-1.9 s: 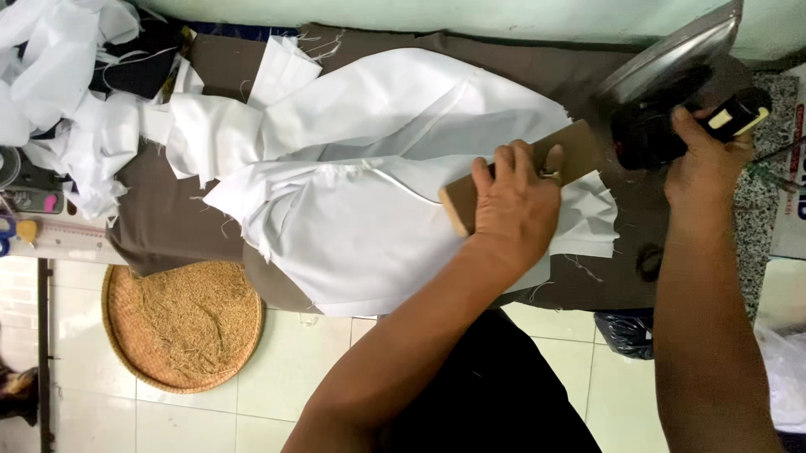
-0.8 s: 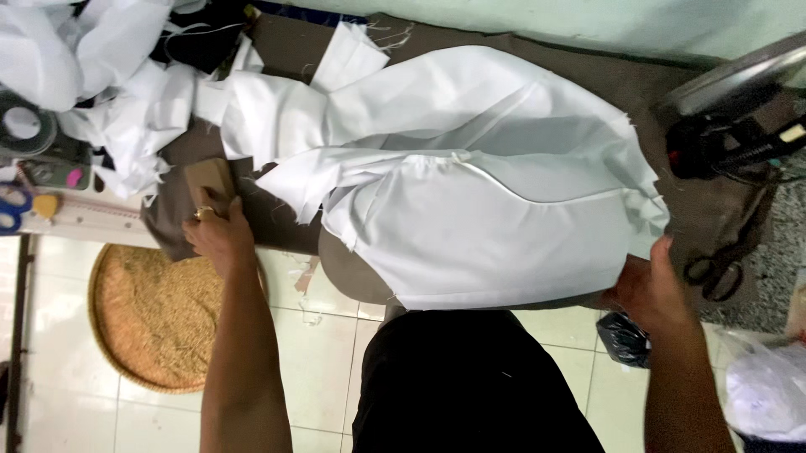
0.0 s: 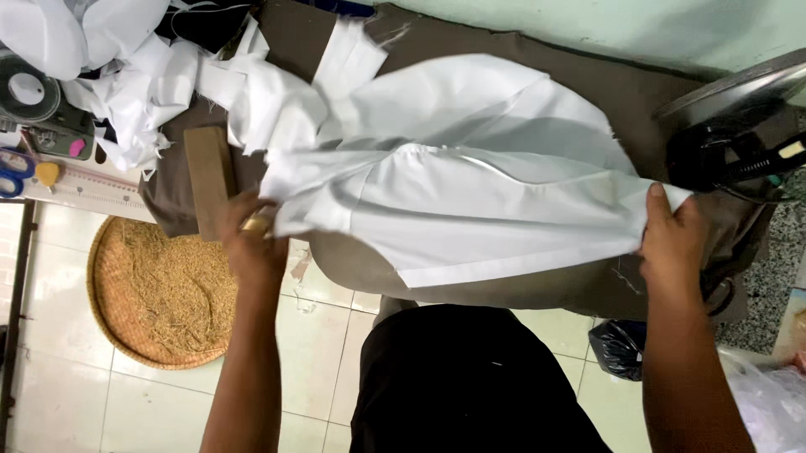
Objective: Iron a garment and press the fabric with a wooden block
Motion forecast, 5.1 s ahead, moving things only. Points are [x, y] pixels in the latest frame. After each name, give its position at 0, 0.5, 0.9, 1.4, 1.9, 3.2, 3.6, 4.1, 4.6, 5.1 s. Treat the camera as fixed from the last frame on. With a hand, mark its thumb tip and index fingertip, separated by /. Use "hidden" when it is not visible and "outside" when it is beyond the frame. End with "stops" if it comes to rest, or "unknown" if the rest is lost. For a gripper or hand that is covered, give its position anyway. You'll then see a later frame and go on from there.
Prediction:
white garment: [447, 176] [438, 201] [428, 217] [434, 213] [439, 205] [444, 206] [416, 209] stops
left hand: [285, 210]/[278, 206] [311, 289]/[306, 295] [226, 301]/[224, 292] [301, 247]/[285, 224] [303, 242]/[315, 250] [339, 310]/[338, 294] [318, 175]/[333, 196] [310, 175]/[300, 182] [395, 295]/[349, 238] [491, 147]/[478, 164]
right hand: [656, 187]/[649, 200] [627, 155]/[616, 174] [610, 228]/[637, 193] [638, 195]/[621, 191] [630, 167]/[641, 141] [602, 102]/[621, 69] [462, 251]/[460, 219] [437, 263]/[440, 184] [479, 278]/[473, 197] [433, 302]/[447, 218]

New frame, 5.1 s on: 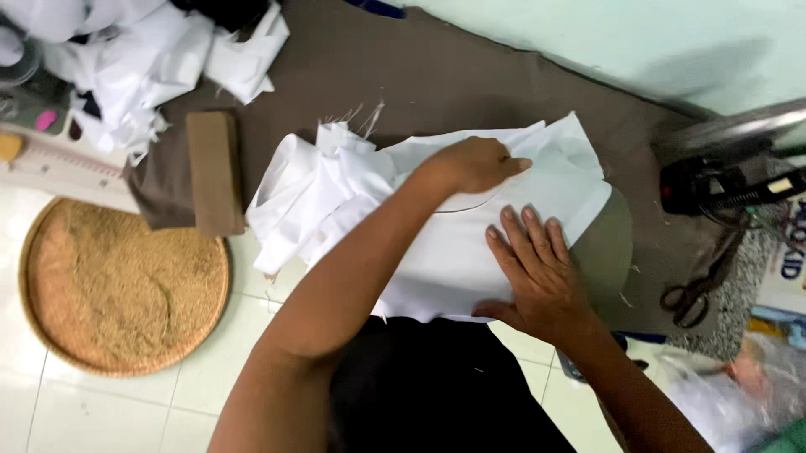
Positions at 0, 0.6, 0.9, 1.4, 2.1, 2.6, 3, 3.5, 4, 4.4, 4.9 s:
steam iron with black handle: [730, 164] [730, 164] [700, 156] [576, 214] [369, 163] [343, 160] [310, 173] [245, 170] [220, 188] [271, 192] [338, 199]
white garment: [431, 216] [427, 222] [427, 222] [427, 222] [427, 222] [427, 222] [427, 222] [427, 222] [418, 223] [418, 224] [408, 223]
left hand: [531, 164]/[507, 179] [427, 124]/[412, 108] [343, 270]/[317, 252] [409, 243]/[378, 174] [410, 261]/[380, 157] [395, 263]/[356, 173] [388, 273]/[354, 178] [342, 265]/[318, 216] [348, 253]/[351, 264] [347, 249]/[351, 259] [344, 245]/[347, 255]
right hand: [467, 314]/[486, 231] [712, 210]/[766, 205] [706, 168]/[701, 168] [609, 266]/[618, 236] [487, 288]/[520, 240] [481, 289]/[507, 230] [466, 284]/[493, 222] [439, 276]/[469, 224] [434, 282]/[464, 224] [454, 252]/[489, 213] [485, 247]/[502, 192]

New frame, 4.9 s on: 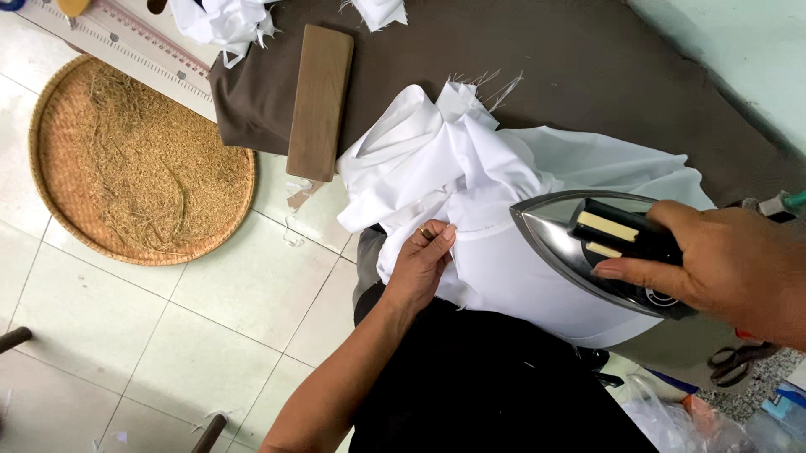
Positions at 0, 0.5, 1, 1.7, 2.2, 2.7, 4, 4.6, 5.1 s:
steam iron with black handle: [613, 245] [619, 245] [557, 265] [598, 256] [604, 248] [632, 246] [641, 287] [624, 249] [614, 243]
left hand: [450, 229]/[449, 240] [451, 228]/[449, 242] [454, 232]/[453, 238] [524, 270]/[504, 179] [543, 282]/[520, 162] [547, 283]/[528, 164] [558, 303]/[607, 184] [501, 214]/[501, 127] [352, 100]/[313, 44]
right hand: [620, 284]/[651, 229] [612, 291]/[660, 248] [515, 337]/[584, 300] [572, 315]/[643, 275] [586, 295]/[652, 261] [618, 277]/[679, 256] [605, 367]/[680, 342] [595, 315]/[673, 284] [591, 309]/[654, 273]

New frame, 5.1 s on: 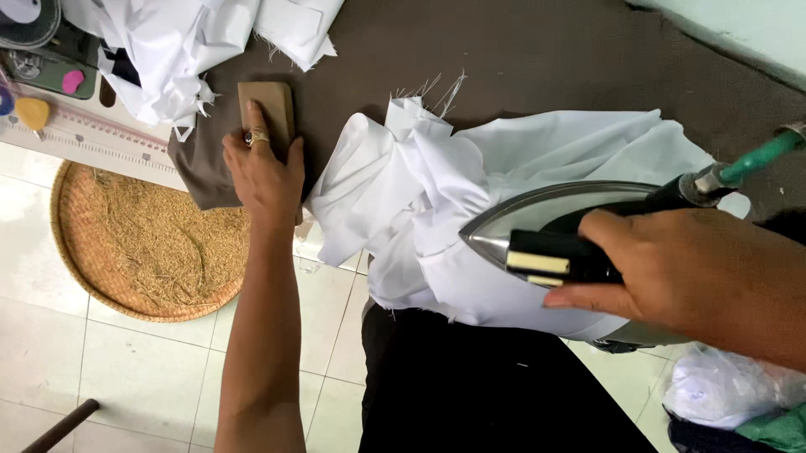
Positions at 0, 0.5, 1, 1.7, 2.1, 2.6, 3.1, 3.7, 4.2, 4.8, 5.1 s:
steam iron with black handle: [569, 237] [515, 262] [570, 252] [680, 285] [648, 295] [624, 259] [605, 249] [580, 242] [644, 250] [748, 277] outside
wooden block: [270, 148] [361, 263] [410, 296] [476, 239] [482, 221] [444, 230] [418, 256] [424, 307] [444, 271] [513, 228] [539, 220]
left hand: [299, 144]/[246, 104] [369, 271]/[341, 220] [443, 316]/[452, 281] [508, 260]/[525, 214] [512, 240]/[528, 189] [479, 243]/[476, 192] [448, 266]/[436, 219] [454, 322]/[464, 293] [473, 286]/[502, 261] [533, 257]/[585, 227] [559, 250]/[609, 209]
right hand: [559, 310]/[615, 260] [463, 339]/[522, 287] [554, 282]/[617, 242] [656, 314]/[686, 272] [590, 372]/[665, 340] [589, 316]/[652, 273] [562, 303]/[633, 265] [540, 272]/[606, 236] [631, 261]/[682, 232] [710, 297]/[722, 253] outside

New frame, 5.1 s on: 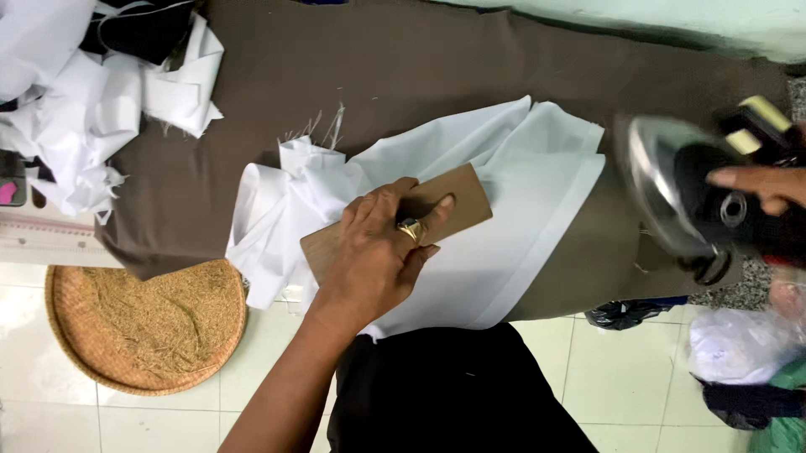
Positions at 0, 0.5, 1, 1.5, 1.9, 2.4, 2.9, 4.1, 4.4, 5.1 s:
steam iron with black handle: [705, 186] [712, 138] [688, 141] stops
wooden block: [397, 225] [410, 206] [365, 76] [363, 81] [363, 81] [363, 81] [363, 81] hidden hidden hidden
white garment: [416, 220] [416, 220] [416, 220] [433, 223] [444, 219] [447, 215] [446, 220] [432, 174] stops
left hand: [431, 248]/[449, 201] [446, 220]/[454, 171] [394, 102]/[410, 61] [287, 199]/[285, 239] [347, 292]/[359, 285] [218, 213]/[232, 233] [276, 285]/[339, 270] [269, 265]/[285, 271] [268, 277]/[282, 305] [301, 241]/[314, 260]
right hand: [713, 178]/[756, 185] [719, 154]/[740, 157] [697, 210]/[690, 228] [593, 131]/[596, 120] [656, 159]/[653, 143] [605, 279]/[619, 258] [651, 223]/[654, 224] [692, 202]/[692, 214] [669, 212]/[666, 221] [660, 227]/[665, 226]

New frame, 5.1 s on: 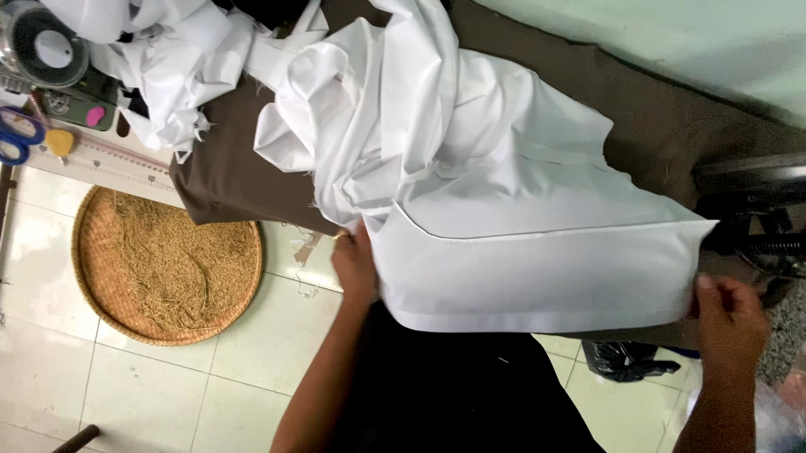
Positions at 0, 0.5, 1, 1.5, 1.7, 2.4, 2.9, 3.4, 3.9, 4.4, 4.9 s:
steam iron with black handle: [756, 208] [756, 208] [756, 208] [582, 251] [432, 289] [429, 231] [412, 206] [425, 225] [471, 236] [449, 228] [415, 224]
white garment: [479, 189] [479, 195] [478, 185] [478, 185] [478, 185] [478, 185] [459, 184] [441, 174] stops
left hand: [357, 221]/[362, 242] [459, 274]/[396, 214] [455, 286]/[400, 226] [392, 248]/[386, 213] [368, 243]/[408, 192] [359, 202]/[409, 163] [338, 199]/[402, 174] [381, 228]/[402, 157] [443, 284]/[428, 181] [442, 287]/[420, 174] [418, 265]/[397, 157]
right hand: [706, 280]/[709, 281] [625, 303]/[671, 245] [773, 214]/[759, 215] unknown

